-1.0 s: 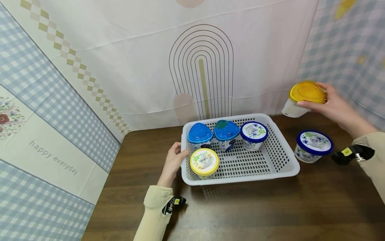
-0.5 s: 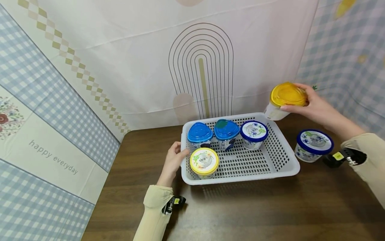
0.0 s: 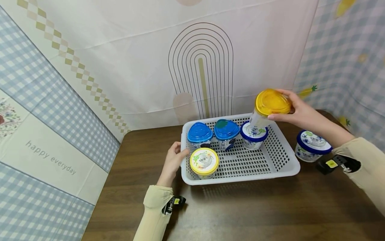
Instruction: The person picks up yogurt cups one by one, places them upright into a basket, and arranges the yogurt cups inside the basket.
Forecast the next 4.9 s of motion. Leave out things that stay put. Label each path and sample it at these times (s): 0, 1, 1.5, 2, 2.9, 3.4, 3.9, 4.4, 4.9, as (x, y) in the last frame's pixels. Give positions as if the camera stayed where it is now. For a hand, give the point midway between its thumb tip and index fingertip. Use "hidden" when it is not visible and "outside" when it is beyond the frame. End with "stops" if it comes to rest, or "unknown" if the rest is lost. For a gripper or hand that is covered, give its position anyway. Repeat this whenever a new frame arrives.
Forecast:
yogurt cup with yellow triangular lid: (270, 107) (259, 121) (253, 132) (251, 139) (248, 149) (245, 154) (242, 155) (240, 156) (237, 156)
right hand: (276, 101) (263, 117) (256, 127) (253, 133) (249, 143) (246, 149) (243, 150) (241, 150) (237, 151)

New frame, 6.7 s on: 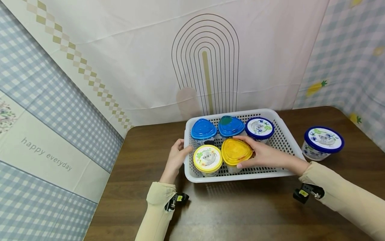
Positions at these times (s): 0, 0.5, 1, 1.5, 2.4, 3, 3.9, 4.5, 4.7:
right hand: (236, 150) (236, 149) (236, 149) (236, 150) (236, 149) (239, 146) (255, 140) (271, 133) (279, 130)

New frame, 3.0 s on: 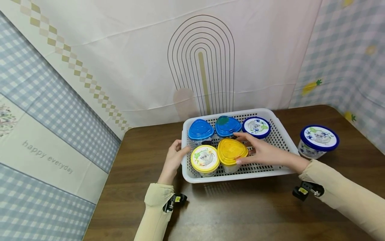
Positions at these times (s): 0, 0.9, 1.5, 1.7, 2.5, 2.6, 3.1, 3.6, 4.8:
right hand: (236, 146) (252, 140) (268, 132) (276, 129) (296, 127) (299, 127) (313, 129) (327, 129) (328, 139)

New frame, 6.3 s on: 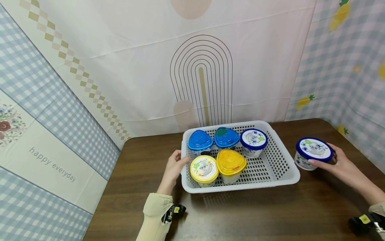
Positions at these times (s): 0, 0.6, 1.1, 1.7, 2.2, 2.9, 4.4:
yogurt cup with round navy-rimmed koala lid: (314, 152) (315, 152) (319, 144) (322, 134) (314, 132) (298, 128) (278, 138)

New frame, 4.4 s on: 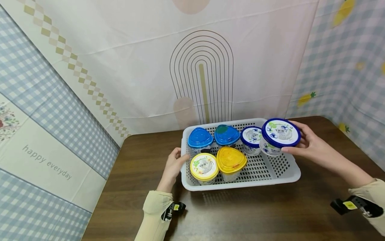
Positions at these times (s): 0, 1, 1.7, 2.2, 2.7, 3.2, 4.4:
yogurt cup with round navy-rimmed koala lid: (279, 137) (272, 147) (268, 151) (266, 154) (262, 157) stops
right hand: (289, 134) (280, 144) (277, 148) (273, 150) (269, 153) stops

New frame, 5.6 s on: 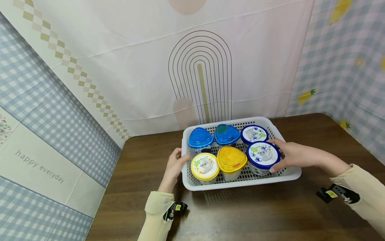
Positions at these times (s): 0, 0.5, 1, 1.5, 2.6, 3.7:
right hand: (269, 154) (268, 156) (266, 159) (266, 159) (274, 144) (277, 143)

